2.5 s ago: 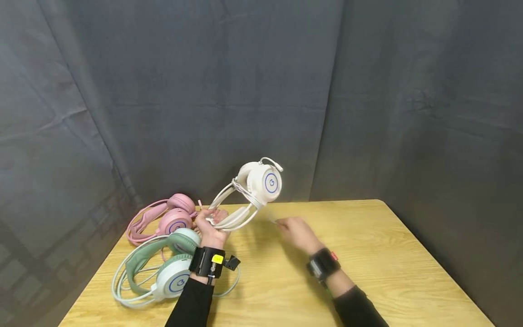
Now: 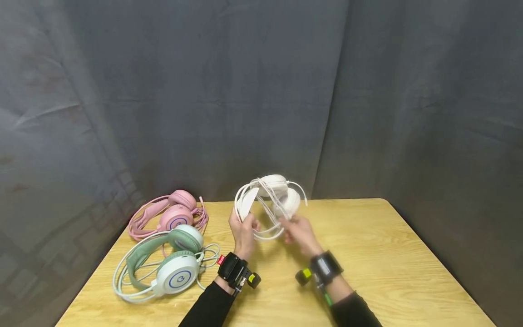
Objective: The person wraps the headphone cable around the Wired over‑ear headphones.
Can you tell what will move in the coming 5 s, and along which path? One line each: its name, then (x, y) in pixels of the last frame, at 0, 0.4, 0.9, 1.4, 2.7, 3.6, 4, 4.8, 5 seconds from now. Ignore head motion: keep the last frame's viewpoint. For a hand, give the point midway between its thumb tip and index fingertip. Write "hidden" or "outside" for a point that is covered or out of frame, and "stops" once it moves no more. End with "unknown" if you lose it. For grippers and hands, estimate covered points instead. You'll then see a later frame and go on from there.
white over-ear headphones: (268, 203) (279, 202) (313, 197) (339, 205) (363, 212) stops
left hand: (255, 214) (268, 212) (298, 207) (328, 221) (342, 231) (313, 239) (284, 247) (210, 246) (195, 257)
right hand: (283, 222) (293, 222) (331, 218) (359, 227) (373, 234) (376, 226) (346, 224) (281, 246) (270, 253)

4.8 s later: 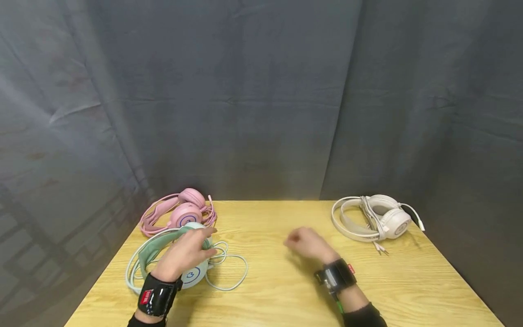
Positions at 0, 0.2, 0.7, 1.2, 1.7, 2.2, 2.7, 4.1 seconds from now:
mint green over-ear headphones: (169, 256) (170, 256) (176, 258) (213, 273) (245, 261) (253, 257) (264, 245) (281, 221)
left hand: (218, 244) (203, 253) (215, 260) (237, 234) (236, 235) (236, 245) (246, 237) (270, 228)
right hand: (289, 246) (277, 252) (265, 261) (239, 253) (264, 238) (276, 264) (290, 243) (311, 214)

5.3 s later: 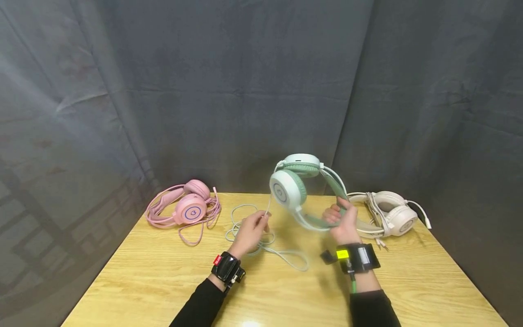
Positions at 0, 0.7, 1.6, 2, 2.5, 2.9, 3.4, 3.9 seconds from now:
mint green over-ear headphones: (307, 192) (299, 192) (301, 192) (300, 200) (300, 199) (303, 200) (303, 204) (298, 208)
left hand: (273, 217) (282, 224) (287, 229) (288, 226) (284, 229) (276, 207) (279, 192) (281, 180)
right hand: (345, 206) (336, 206) (339, 201) (339, 200) (333, 196) stops

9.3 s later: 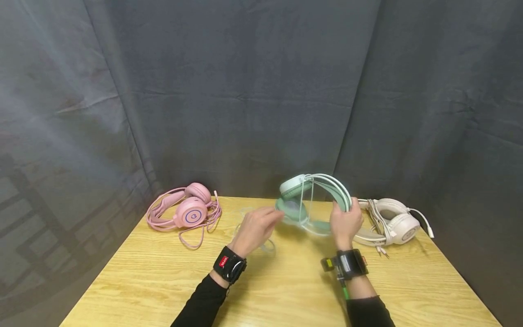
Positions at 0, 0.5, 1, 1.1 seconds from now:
mint green over-ear headphones: (313, 203) (309, 208) (308, 212) (308, 213)
left hand: (285, 219) (274, 218) (270, 196) (270, 193)

